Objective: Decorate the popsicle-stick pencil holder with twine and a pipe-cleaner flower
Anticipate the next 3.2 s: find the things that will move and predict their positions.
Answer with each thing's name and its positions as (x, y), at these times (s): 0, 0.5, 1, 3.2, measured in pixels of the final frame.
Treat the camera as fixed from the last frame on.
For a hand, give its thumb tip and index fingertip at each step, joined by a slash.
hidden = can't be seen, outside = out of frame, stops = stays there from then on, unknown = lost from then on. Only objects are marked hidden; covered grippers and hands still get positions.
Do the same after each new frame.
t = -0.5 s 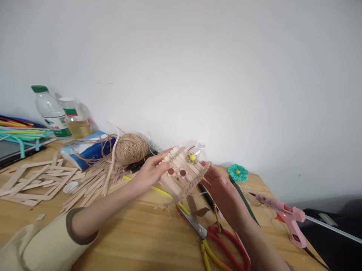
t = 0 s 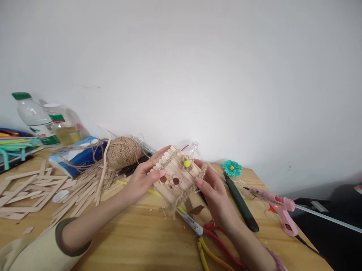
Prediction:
popsicle-stick pencil holder: (178, 178) (177, 178) (178, 183) (162, 215)
braided twine strip: (192, 187) (198, 183) (202, 189) (186, 192)
left hand: (166, 168)/(171, 153) (164, 170)/(171, 154) (164, 177)/(174, 158) (151, 189)/(166, 181)
right hand: (195, 176)/(192, 162) (222, 165)/(215, 173) (231, 160)/(227, 172) (209, 189)/(206, 182)

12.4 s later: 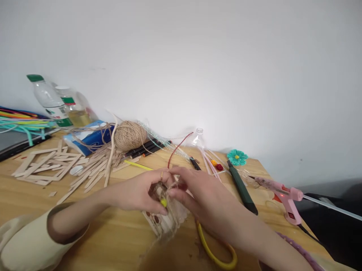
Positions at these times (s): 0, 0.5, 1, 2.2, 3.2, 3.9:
popsicle-stick pencil holder: (167, 211) (167, 209) (169, 208) (171, 207) (169, 204) (167, 198)
braided twine strip: (174, 218) (174, 221) (181, 215) (182, 215) (181, 218) (175, 201)
left hand: (167, 215)/(169, 196) (161, 211)/(169, 209) (162, 214)/(165, 214) (153, 217)/(160, 218) (167, 242)/(176, 222) (160, 219)/(180, 175)
right hand: (172, 187)/(169, 180) (190, 193)/(193, 200) (193, 193)/(197, 199) (190, 201)/(196, 202) (191, 215)/(182, 215) (203, 206)/(206, 184)

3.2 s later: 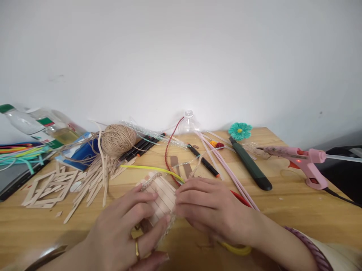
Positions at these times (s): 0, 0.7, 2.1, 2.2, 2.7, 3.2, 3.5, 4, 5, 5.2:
popsicle-stick pencil holder: (158, 205) (156, 198) (110, 231) (107, 235) outside (93, 263) outside outside outside hidden
braided twine strip: (171, 218) (166, 200) outside outside hidden outside outside outside outside hidden
left hand: (163, 246)/(169, 223) (152, 223)/(167, 170) outside/(110, 167) outside/(103, 167) unknown
right hand: (182, 213)/(174, 214) (195, 200)/(196, 173) outside/(150, 198) outside/(132, 251) outside outside unknown

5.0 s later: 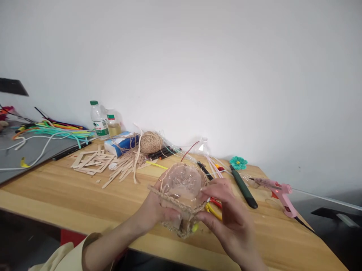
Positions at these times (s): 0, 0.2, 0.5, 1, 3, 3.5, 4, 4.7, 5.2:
popsicle-stick pencil holder: (183, 197) (183, 200) (182, 200) (180, 193) hidden (171, 182) (170, 187) (174, 177) (174, 179)
braided twine strip: (182, 208) (184, 209) (184, 212) (181, 207) hidden (169, 212) (169, 222) (168, 202) (166, 201)
left hand: (180, 220)/(179, 168) (181, 220)/(186, 173) (178, 222)/(185, 172) (175, 218)/(179, 165) unknown
right hand: (199, 212)/(201, 193) (197, 212)/(204, 180) (197, 213)/(203, 183) (200, 213)/(212, 181) (235, 211)/(226, 228) (209, 200)/(207, 187) (202, 212)/(202, 197) (205, 215)/(201, 213) (181, 195)/(176, 188)

